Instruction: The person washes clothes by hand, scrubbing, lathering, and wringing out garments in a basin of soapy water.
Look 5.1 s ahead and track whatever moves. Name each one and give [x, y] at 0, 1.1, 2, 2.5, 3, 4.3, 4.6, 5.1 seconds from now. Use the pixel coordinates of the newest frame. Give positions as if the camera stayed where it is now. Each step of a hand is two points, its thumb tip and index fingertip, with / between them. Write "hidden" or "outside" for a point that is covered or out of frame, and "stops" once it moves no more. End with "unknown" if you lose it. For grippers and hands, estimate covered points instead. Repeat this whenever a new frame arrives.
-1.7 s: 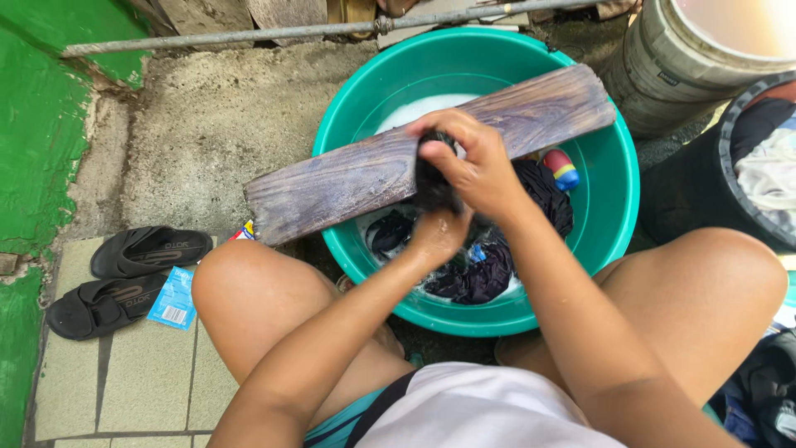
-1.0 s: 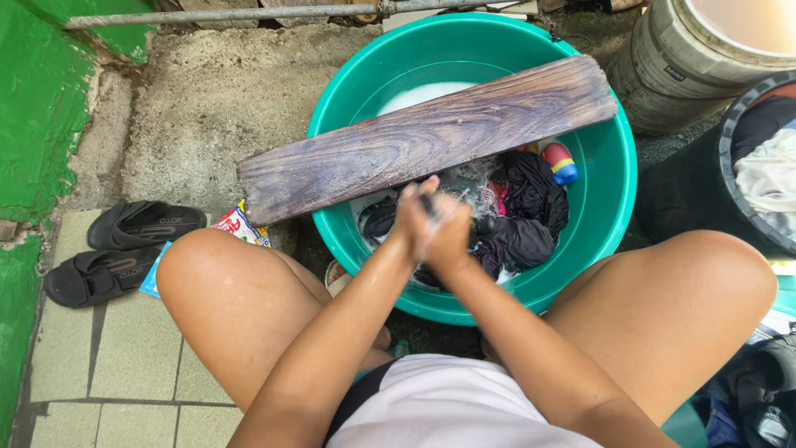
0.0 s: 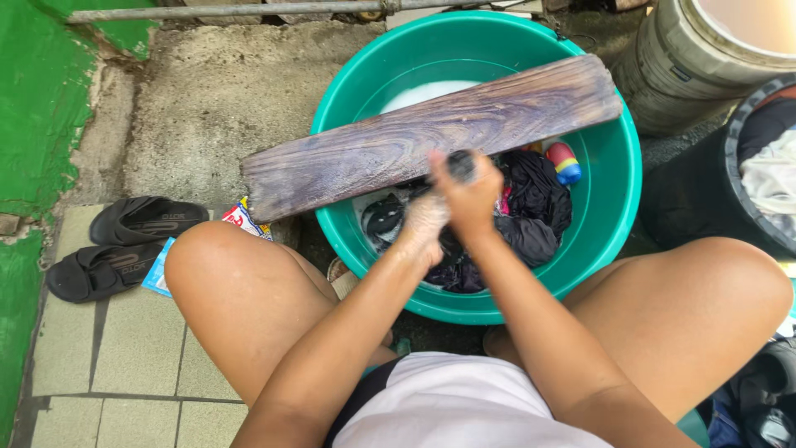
small wet black garment: [450, 180] [426, 183] [425, 145] [417, 207] [436, 178] [437, 201] [414, 215] [410, 221]
left hand: [445, 178]/[459, 184] [456, 179]/[458, 184] [371, 105]/[425, 102] [425, 170]/[440, 183] [374, 125]/[422, 119] [403, 209]/[402, 219] [394, 209]/[391, 227] [397, 215]/[403, 234]
right hand: [412, 169]/[428, 169] [404, 171]/[419, 170] [455, 176]/[457, 164] [413, 186]/[427, 202] [488, 142]/[474, 125] [511, 170]/[522, 169] [433, 231]/[432, 219] [424, 190]/[425, 206]

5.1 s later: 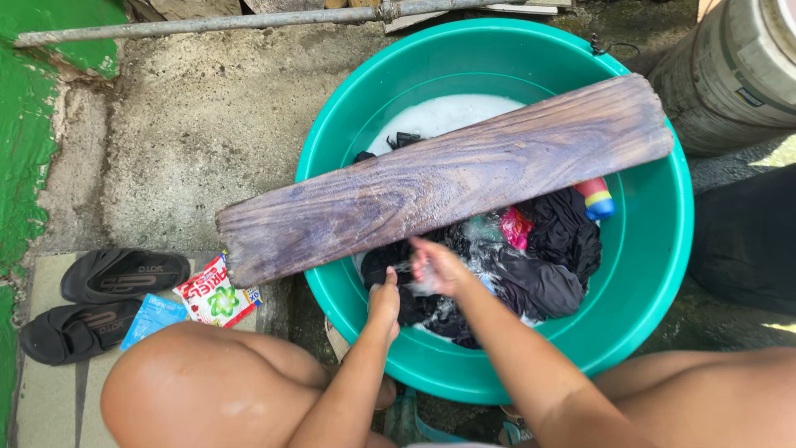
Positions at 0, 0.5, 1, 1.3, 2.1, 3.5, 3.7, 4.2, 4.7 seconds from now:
small wet black garment: [404, 271] [390, 290] [436, 317] [461, 306] [498, 322] [389, 268] [374, 291] [459, 296] [423, 255]
left hand: [389, 268]/[397, 285] [356, 243]/[383, 244] [456, 269]/[465, 271] [469, 313]/[467, 310] [507, 330]/[492, 313] [295, 260]/[398, 252] [383, 241]/[427, 234] [437, 267]/[455, 260] [361, 237]/[402, 230]
right hand: [418, 238]/[420, 258] [428, 284]/[429, 263] [443, 284]/[446, 286] [529, 260]/[520, 272] [498, 209]/[498, 257] [452, 296]/[455, 271] [409, 322]/[407, 298] [505, 240]/[506, 277] [461, 276]/[457, 256]

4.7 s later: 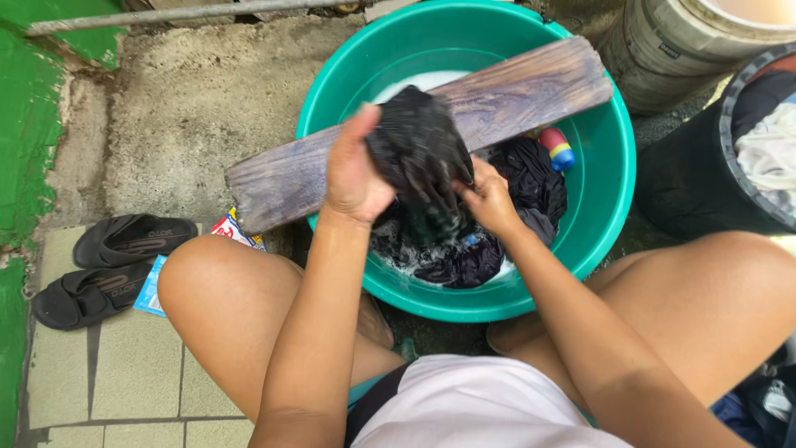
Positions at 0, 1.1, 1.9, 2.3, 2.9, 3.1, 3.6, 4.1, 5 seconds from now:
small wet black garment: [420, 156] [416, 223] [419, 195] [447, 199] [473, 178] [405, 192] [477, 182] [429, 163] [431, 178]
left hand: [375, 121]/[405, 119] [399, 222]/[395, 242] [407, 175]/[401, 183] [442, 172]/[451, 192] [464, 182]/[461, 199] [457, 148]/[475, 170] [494, 207]/[481, 218] [381, 108]/[409, 105] [405, 122]/[436, 133]
right hand: [451, 186]/[447, 171] [436, 218]/[440, 212] [425, 185]/[420, 182] [441, 161]/[450, 184] [506, 144]/[507, 158] [430, 143]/[439, 155] [486, 46]/[485, 108] [472, 153]/[471, 149] [482, 138]/[467, 121]

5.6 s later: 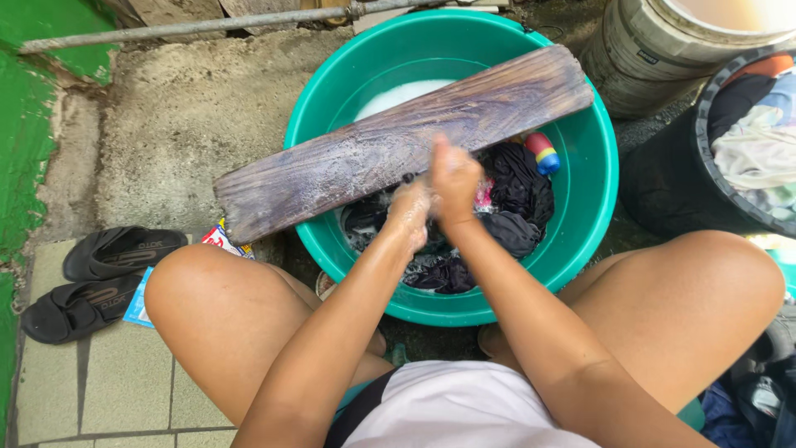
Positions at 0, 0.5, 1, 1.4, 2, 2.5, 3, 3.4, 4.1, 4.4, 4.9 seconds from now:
small wet black garment: [425, 197] [413, 169] [428, 216] [405, 185] [385, 194] [439, 201] [397, 169] [448, 189] [454, 190] [413, 191] [426, 194]
left hand: [416, 168]/[438, 176] [356, 121]/[423, 123] [418, 168]/[430, 174] [368, 154]/[390, 154] [401, 135]/[415, 151] [410, 165]/[424, 175] [322, 127]/[395, 122] [421, 174]/[442, 183] [449, 213]/[425, 182] [436, 191]/[433, 175] [384, 178]/[382, 161]
right hand: [433, 151]/[434, 175] [467, 156]/[440, 151] [421, 145]/[422, 169] [460, 120]/[462, 151] [385, 193]/[396, 168] [495, 139]/[499, 169] [447, 191]/[453, 164] [443, 156]/[447, 166] [490, 143]/[468, 153] [432, 142]/[426, 139] [482, 166]/[479, 159]

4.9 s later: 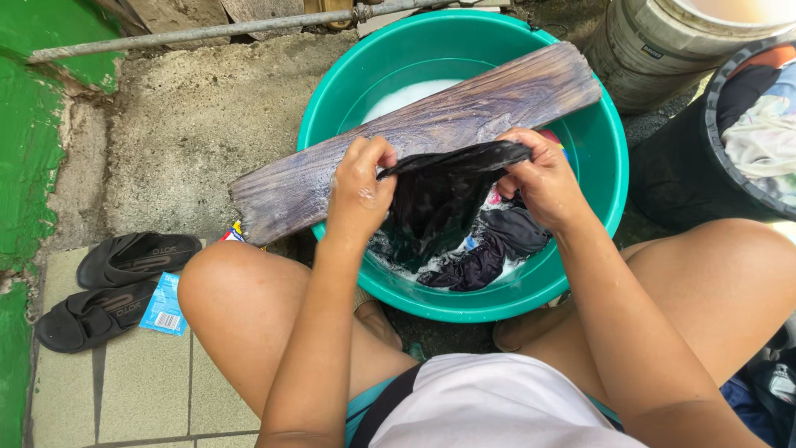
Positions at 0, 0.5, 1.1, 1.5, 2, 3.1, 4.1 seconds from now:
small wet black garment: [442, 193] [438, 187] [421, 199] [450, 198] [403, 213] [407, 197] [411, 183]
left hand: [399, 177]/[397, 161] [368, 150]/[447, 145] [416, 175]/[438, 177] [428, 163]/[447, 167] [420, 176]/[447, 182] [410, 163]/[437, 153] [358, 140]/[387, 132]
right hand: [496, 163]/[493, 157] [456, 186]/[453, 161] [405, 167]/[424, 187] [471, 147]/[463, 170] [392, 217]/[399, 211] [409, 191]/[412, 194] [460, 165]/[455, 160]

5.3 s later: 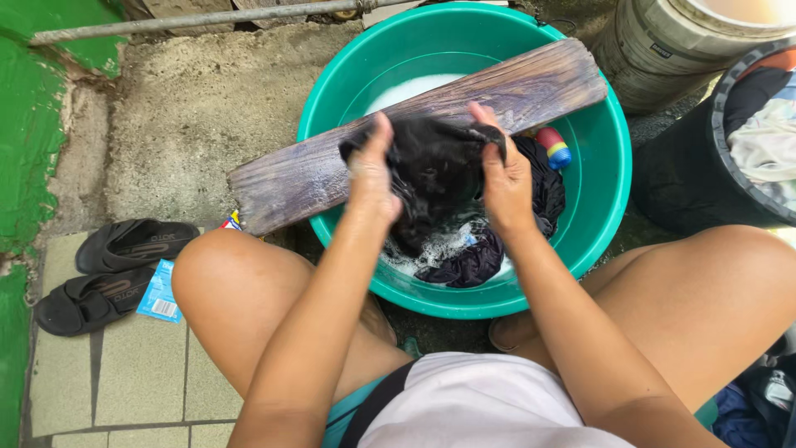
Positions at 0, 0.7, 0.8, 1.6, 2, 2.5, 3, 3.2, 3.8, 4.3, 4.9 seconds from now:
small wet black garment: [429, 172] [456, 182] [441, 187] [410, 209] [427, 146] [421, 203] [449, 200] [452, 197] [402, 161] [421, 192] [401, 145]
left hand: [389, 119]/[417, 129] [479, 224]/[465, 193] [489, 221]/[480, 202] [434, 169]/[443, 167] [393, 134]/[419, 118] [430, 165]/[445, 164] [449, 174]/[460, 180] [455, 163]/[469, 170] [344, 108]/[395, 100] [431, 150]/[448, 164] [303, 114]/[408, 107]
right hand: [455, 160]/[453, 151] [440, 119]/[460, 152] [427, 136]/[437, 150] [438, 145]/[441, 155] [468, 184]/[476, 156] [416, 166]/[430, 167] [449, 150]/[451, 173] [468, 140]/[464, 163] [448, 164]/[446, 147] [415, 179]/[428, 194] [456, 171]/[453, 169]

